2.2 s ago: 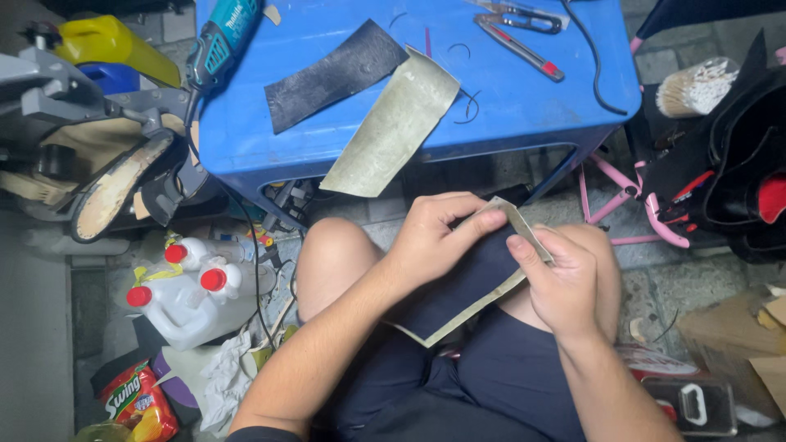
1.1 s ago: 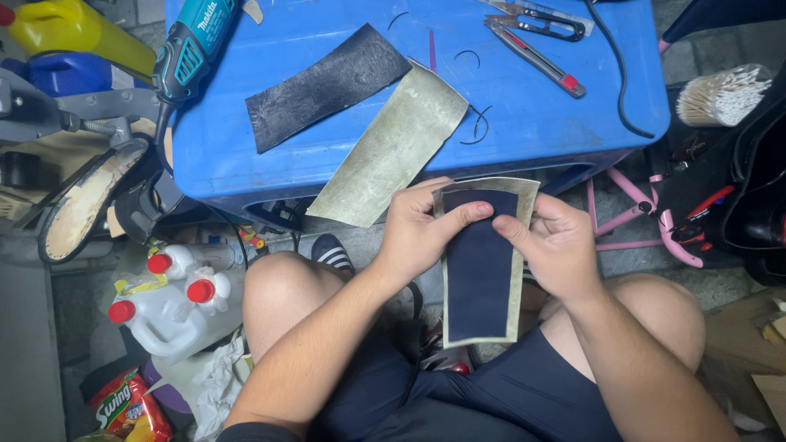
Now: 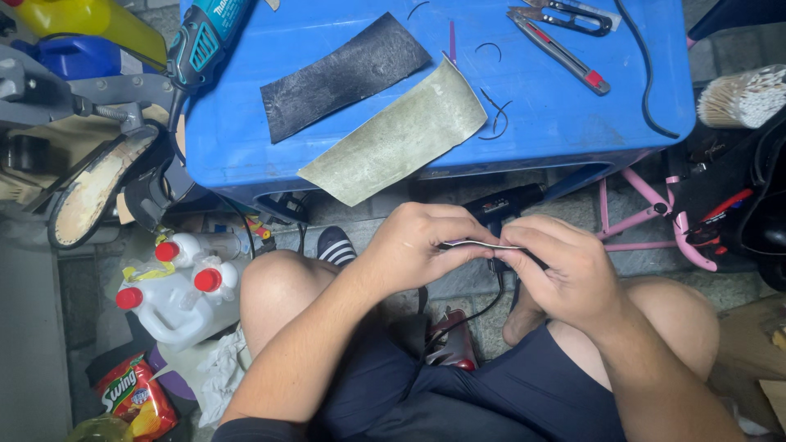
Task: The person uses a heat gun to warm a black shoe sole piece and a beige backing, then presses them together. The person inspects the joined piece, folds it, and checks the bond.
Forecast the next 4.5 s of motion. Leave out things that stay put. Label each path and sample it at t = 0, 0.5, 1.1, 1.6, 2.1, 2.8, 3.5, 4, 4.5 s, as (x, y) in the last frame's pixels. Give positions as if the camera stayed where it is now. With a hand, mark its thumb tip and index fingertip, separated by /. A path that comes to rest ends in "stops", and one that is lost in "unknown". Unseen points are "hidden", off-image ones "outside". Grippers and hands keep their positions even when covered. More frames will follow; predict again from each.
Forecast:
navy panel on beige backing with purple reverse: (489, 249) (490, 250) (496, 252) (491, 263) (492, 237) (478, 262) (491, 204) (414, 164) (418, 139)
left hand: (489, 257)/(496, 241) (483, 245)/(494, 231) (472, 205)/(471, 189) (490, 218)/(489, 221) (479, 229)/(482, 227) (488, 236)/(480, 230) (399, 201)/(395, 183) (362, 114)/(343, 94) (362, 150)/(346, 127)
right hand: (503, 253)/(506, 238) (504, 245)/(508, 234) (506, 222)/(501, 213) (521, 203)/(516, 201) (546, 192)/(545, 187) (499, 230)/(491, 230) (570, 202)/(568, 185) (466, 200)/(467, 155) (472, 125)/(465, 109)

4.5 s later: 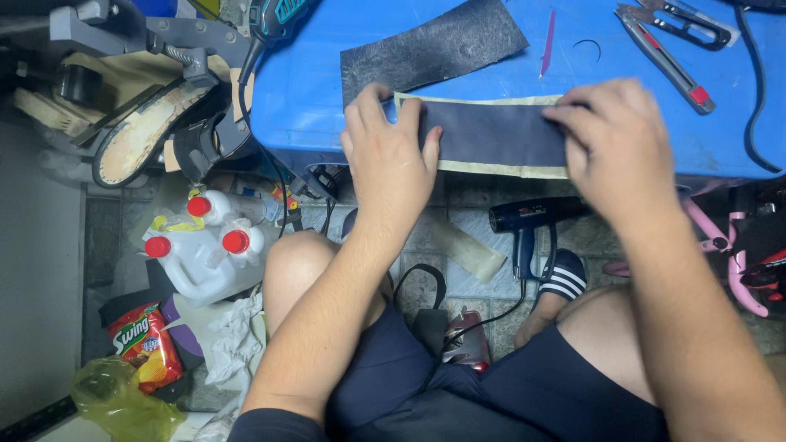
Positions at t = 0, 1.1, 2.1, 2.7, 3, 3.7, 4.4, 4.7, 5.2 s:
navy panel on beige backing with purple reverse: (494, 135) (513, 132) (525, 126) (566, 172) (548, 202) (536, 203) (526, 233) (563, 202) (549, 193)
left hand: (431, 136)/(421, 111) (511, 174)/(517, 112) (497, 153)/(487, 105) (526, 179)/(524, 151) (531, 185)/(528, 183) (526, 173)/(518, 179) (559, 214)/(523, 187) (521, 205)/(498, 172) (478, 157)/(511, 158)
right hand: (554, 129)/(551, 113) (503, 185)/(526, 100) (537, 154)/(558, 110) (597, 174)/(687, 129) (596, 166)/(576, 151) (584, 171)/(567, 160) (612, 166)/(572, 159) (707, 150)/(653, 129) (685, 143)/(674, 142)

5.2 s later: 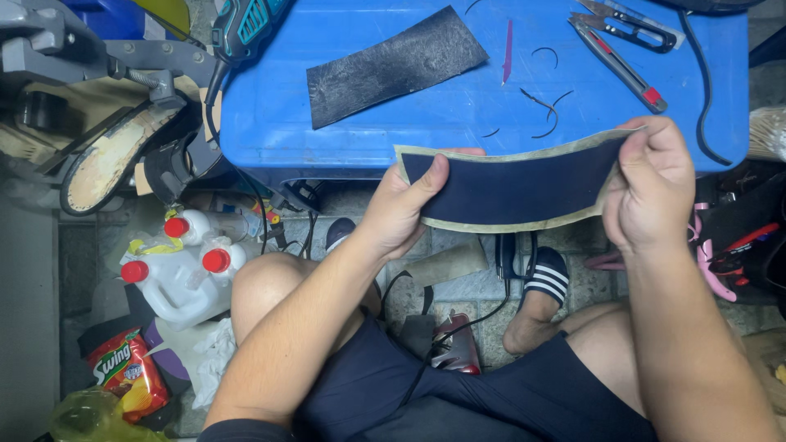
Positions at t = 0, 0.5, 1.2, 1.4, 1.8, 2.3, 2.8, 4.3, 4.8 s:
navy panel on beige backing with purple reverse: (516, 190) (530, 217) (500, 211) (501, 220) (501, 207) (500, 197) (492, 184) (509, 221) (498, 248)
left hand: (441, 162)/(476, 160) (487, 181)/(460, 122) (517, 254)/(489, 130) (521, 248)/(522, 155) (525, 235)/(506, 131) (528, 242)/(530, 144) (523, 217)/(512, 126) (513, 230)/(507, 209) (507, 248)/(501, 228)
right hand: (640, 133)/(630, 133) (623, 148)/(591, 183) (545, 236)/(519, 220) (523, 253)/(514, 221) (516, 245)/(505, 198) (525, 242)/(515, 206) (508, 246)/(502, 193) (530, 233)/(532, 212) (526, 252)/(522, 239)

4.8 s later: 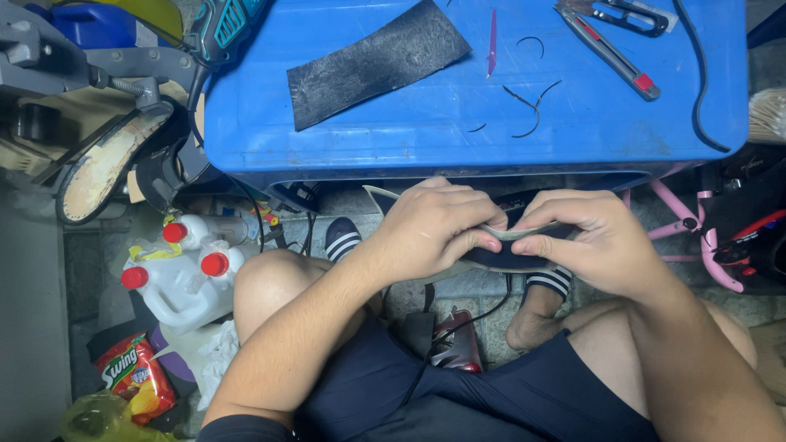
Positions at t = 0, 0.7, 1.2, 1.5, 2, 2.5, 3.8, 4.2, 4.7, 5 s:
navy panel on beige backing with purple reverse: (494, 246) (498, 248) (496, 224) (489, 207) (480, 206) (473, 210) (497, 192) (497, 190) (474, 214) (471, 209)
left hand: (502, 246)/(495, 226) (506, 230)/(497, 219) (503, 193)/(473, 196) (479, 177)/(473, 138) (466, 163)/(479, 170) (453, 154)/(460, 179) (472, 170)/(480, 178) (489, 197)/(482, 180) (482, 187)/(456, 163) (477, 181)/(450, 165)
right hand: (523, 249)/(519, 235) (556, 184)/(532, 186) (563, 164)/(532, 163) (520, 197)/(513, 182) (526, 187)/(512, 177) (515, 191)/(505, 177) (529, 181)/(515, 185) (514, 197)/(505, 189) (494, 215)/(490, 199) (488, 226)/(480, 207)

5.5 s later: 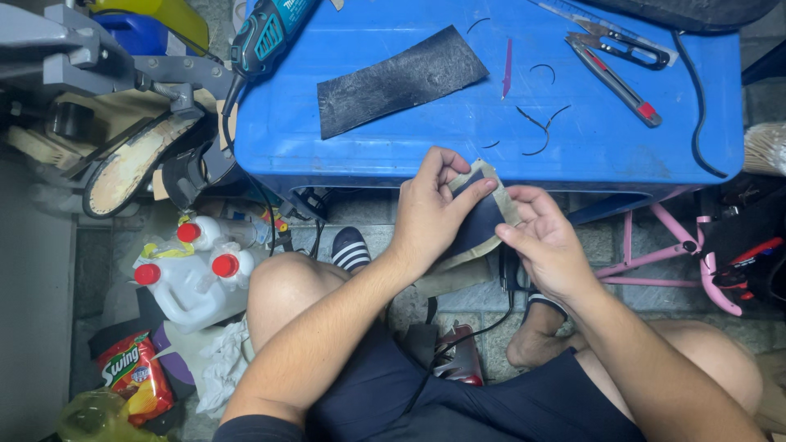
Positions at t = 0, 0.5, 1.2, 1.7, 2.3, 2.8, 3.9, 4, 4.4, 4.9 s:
navy panel on beige backing with purple reverse: (474, 221) (523, 186) (502, 230) (508, 251) (502, 252) (499, 250) (520, 219) (522, 220) (534, 188) (531, 178)
left hand: (490, 184)/(461, 165) (443, 170)/(406, 129) (486, 199)/(491, 188) (523, 252)/(519, 211) (509, 234)/(516, 214) (504, 205)/(510, 205) (485, 207)/(470, 197) (483, 212)/(466, 199) (472, 188)/(472, 180) (468, 185)/(465, 169)
right hand: (502, 228)/(505, 189) (599, 201)/(618, 162) (534, 238)/(566, 193) (543, 210)/(519, 212) (557, 202)/(540, 213) (542, 198)/(524, 202) (569, 208)/(575, 185) (565, 205)/(569, 187) (594, 185)/(608, 170) (578, 210)/(597, 177)

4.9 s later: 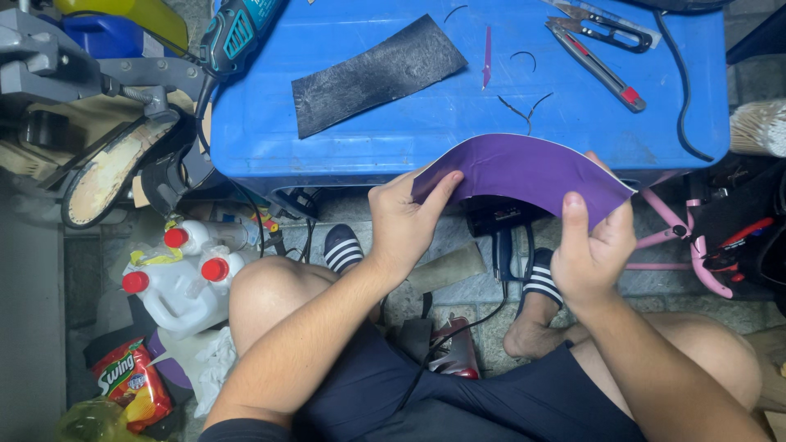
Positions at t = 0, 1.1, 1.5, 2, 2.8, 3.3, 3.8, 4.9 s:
navy panel on beige backing with purple reverse: (522, 167) (492, 203) (502, 211) (508, 232) (515, 233) (518, 227) (518, 228) (504, 211)
left hand: (457, 177)/(453, 161) (462, 204)/(457, 186) (482, 203)/(483, 171) (492, 227)/(491, 217) (473, 207)/(482, 171) (483, 229)/(489, 177) (478, 203)/(486, 204) (461, 183)/(465, 196)
right hand: (572, 198)/(591, 163) (554, 206)/(604, 154) (522, 221)/(517, 203) (510, 235)/(505, 215) (522, 227)/(515, 216) (529, 227)/(522, 212) (529, 218)/(521, 208) (542, 216)/(560, 204)

